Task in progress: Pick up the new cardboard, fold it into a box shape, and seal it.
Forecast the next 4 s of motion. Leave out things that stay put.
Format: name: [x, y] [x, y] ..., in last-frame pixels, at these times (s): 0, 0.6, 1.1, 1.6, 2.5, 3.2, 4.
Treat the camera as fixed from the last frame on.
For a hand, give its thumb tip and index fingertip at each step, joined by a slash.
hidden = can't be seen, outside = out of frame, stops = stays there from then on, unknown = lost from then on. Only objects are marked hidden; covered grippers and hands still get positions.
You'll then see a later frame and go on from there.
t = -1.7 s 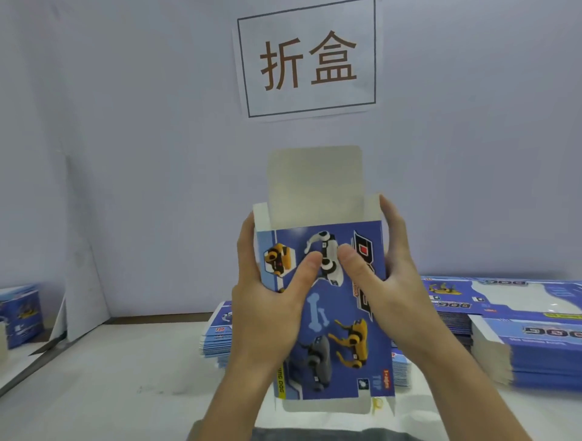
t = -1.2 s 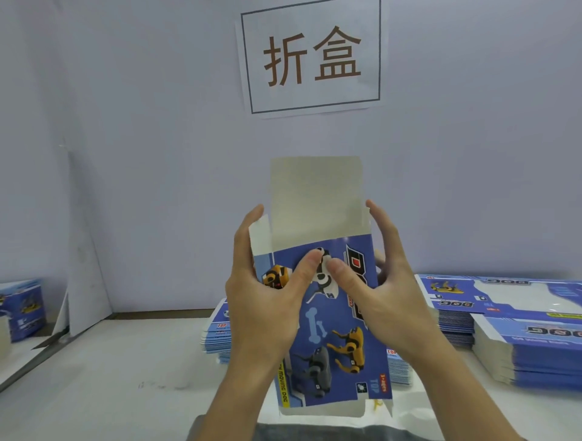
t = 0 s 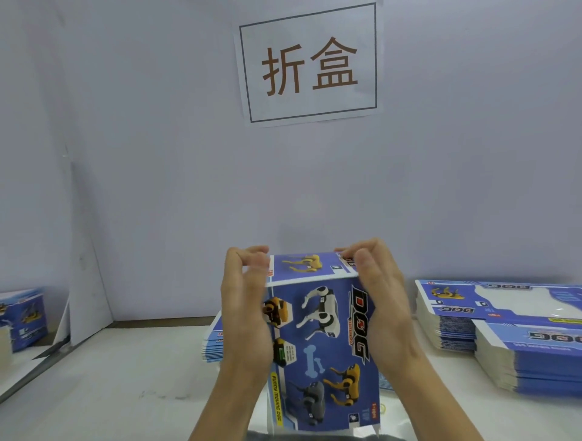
blue robot dog toy box: [321, 346] [328, 340] [332, 344] [343, 347] [344, 349] [335, 343] [234, 266]
left hand: [275, 251]/[271, 265] [283, 259]/[282, 259] [308, 265]/[312, 263] [313, 271]/[329, 259] [301, 267]/[327, 269] [303, 281]/[303, 262] [162, 280]/[164, 292]
right hand: [360, 257]/[342, 265] [345, 252]/[342, 255] [358, 266]/[351, 262] [376, 273]/[360, 262] [369, 273]/[359, 267] [355, 271]/[348, 270] [296, 312]/[314, 346]

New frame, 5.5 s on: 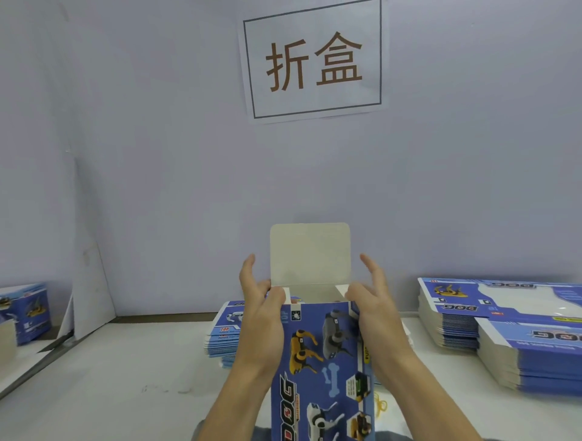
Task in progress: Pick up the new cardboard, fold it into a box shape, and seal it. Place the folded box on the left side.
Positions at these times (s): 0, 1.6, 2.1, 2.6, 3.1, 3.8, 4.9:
blue robot dog toy box: [321, 364] [308, 315] hidden hidden hidden hidden hidden
blue robot dog toy box: [229, 316] [229, 316] [229, 316] [307, 316] [350, 264] [331, 280] [369, 237]
left hand: [277, 281]/[267, 251] [270, 299]/[290, 279] [288, 335]/[280, 301] [259, 306]/[266, 311] [346, 287]/[332, 258] [307, 283]/[276, 251] unknown
right hand: [344, 288]/[344, 257] [405, 297]/[392, 283] [389, 300]/[375, 291] [394, 299]/[393, 289] [374, 273]/[369, 260] [366, 275]/[370, 239] [318, 240]/[373, 199]

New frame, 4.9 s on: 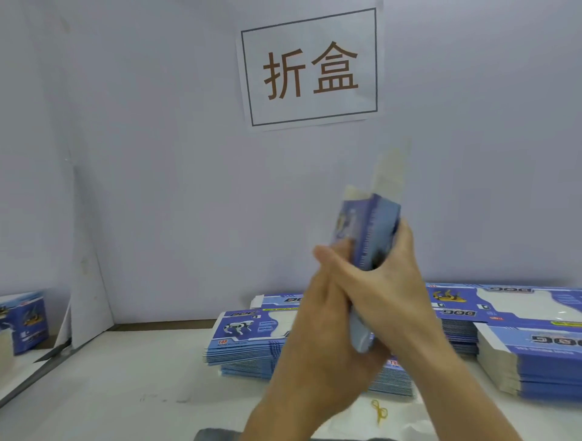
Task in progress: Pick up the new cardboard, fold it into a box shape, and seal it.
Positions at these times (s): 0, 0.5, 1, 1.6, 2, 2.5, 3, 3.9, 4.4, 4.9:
blue robot dog toy box: [366, 246] [334, 316] [329, 330] [327, 345] [317, 349] [325, 339] [319, 341] [317, 343] [325, 342] [324, 340]
right hand: [316, 248]/[370, 207] [349, 297]/[346, 235] [321, 282]/[354, 208] [347, 240]/[333, 267] [348, 255]/[336, 246] [352, 256]/[341, 253] [351, 249]/[339, 253] [357, 271]/[347, 267] [350, 271]/[352, 263] [356, 268]/[347, 260]

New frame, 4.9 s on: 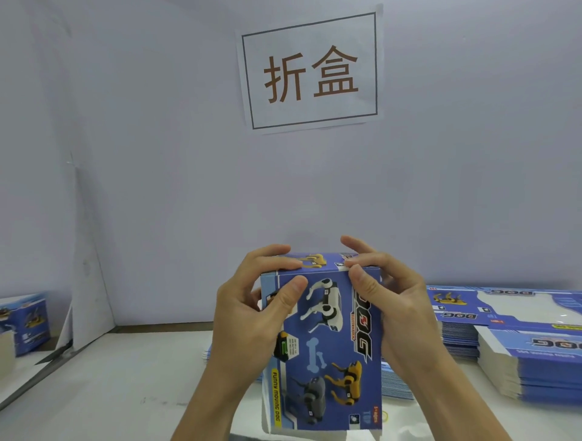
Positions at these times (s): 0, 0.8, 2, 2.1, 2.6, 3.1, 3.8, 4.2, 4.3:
blue robot dog toy box: [323, 344] [340, 247] [320, 359] [323, 365] [316, 368] [316, 366] [334, 335] [347, 363] [308, 307]
left hand: [307, 276]/[300, 264] [309, 290]/[298, 294] [277, 275]/[291, 289] [282, 277]/[293, 304] [255, 291]/[280, 297] [284, 308]/[280, 284] [324, 341]/[291, 278] [282, 353]/[299, 322] [256, 294]/[270, 283]
right hand: [355, 271]/[346, 263] [355, 255]/[358, 258] [343, 272]/[329, 285] [342, 272]/[326, 292] [355, 289]/[339, 294] [340, 301]/[336, 285] [391, 265]/[387, 255] [457, 275]/[435, 285] [440, 305]/[429, 296]

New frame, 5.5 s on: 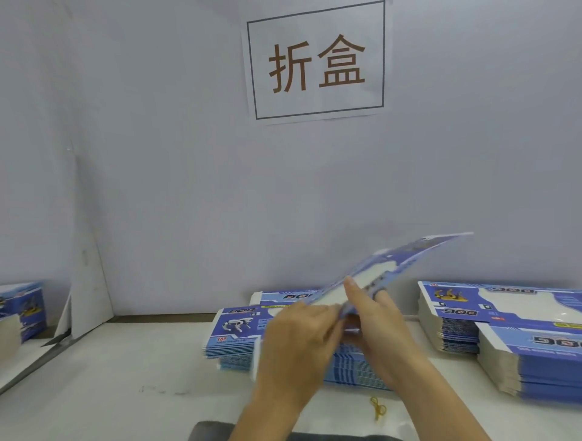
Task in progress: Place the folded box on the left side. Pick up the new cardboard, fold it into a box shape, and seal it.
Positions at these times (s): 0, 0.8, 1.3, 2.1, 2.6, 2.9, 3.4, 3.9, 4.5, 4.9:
blue robot dog toy box: [373, 273] [332, 285] [323, 291] [353, 240] [317, 310] [316, 313] [330, 332] [322, 339] [320, 340] [323, 334]
left hand: [346, 318]/[342, 324] [299, 280]/[272, 247] [336, 271]/[297, 248] [378, 321]/[344, 228] [284, 251]/[268, 213] [314, 262]/[248, 196] [287, 238]/[288, 259] [260, 243]/[278, 262] [265, 259]/[269, 207] [277, 248]/[280, 250]
right hand: [342, 281]/[344, 292] [369, 271]/[370, 237] [344, 259]/[367, 226] [316, 247]/[353, 190] [367, 285]/[354, 232] [330, 265]/[371, 195] [369, 228]/[333, 237] [356, 249]/[333, 239] [353, 263]/[338, 231] [366, 242]/[347, 250]

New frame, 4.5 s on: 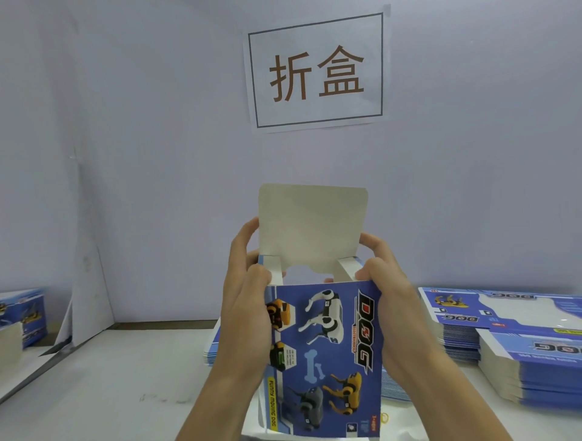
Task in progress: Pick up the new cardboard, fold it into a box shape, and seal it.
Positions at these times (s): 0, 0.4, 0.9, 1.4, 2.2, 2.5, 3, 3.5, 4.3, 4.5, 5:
blue robot dog toy box: [323, 350] [325, 344] [325, 339] [324, 342] [328, 344] [328, 348] [269, 287] [350, 246] [323, 356] [331, 362] [319, 370]
left hand: [267, 268]/[272, 216] [279, 257]/[282, 259] [293, 272]/[298, 268] [288, 249]/[289, 260] [301, 279]/[304, 259] [299, 273]/[306, 263] [193, 252]/[195, 257] [318, 291]/[286, 270] [310, 290]/[294, 280] [288, 282]/[301, 303] [259, 294]/[288, 290]
right hand: [354, 271]/[339, 240] [367, 252]/[348, 259] [358, 275]/[342, 270] [351, 246]/[345, 252] [354, 269]/[347, 259] [345, 276]/[342, 270] [349, 258]/[355, 249] [359, 264]/[370, 251] [338, 287]/[332, 271] [348, 275]/[338, 292] [357, 291]/[340, 292]

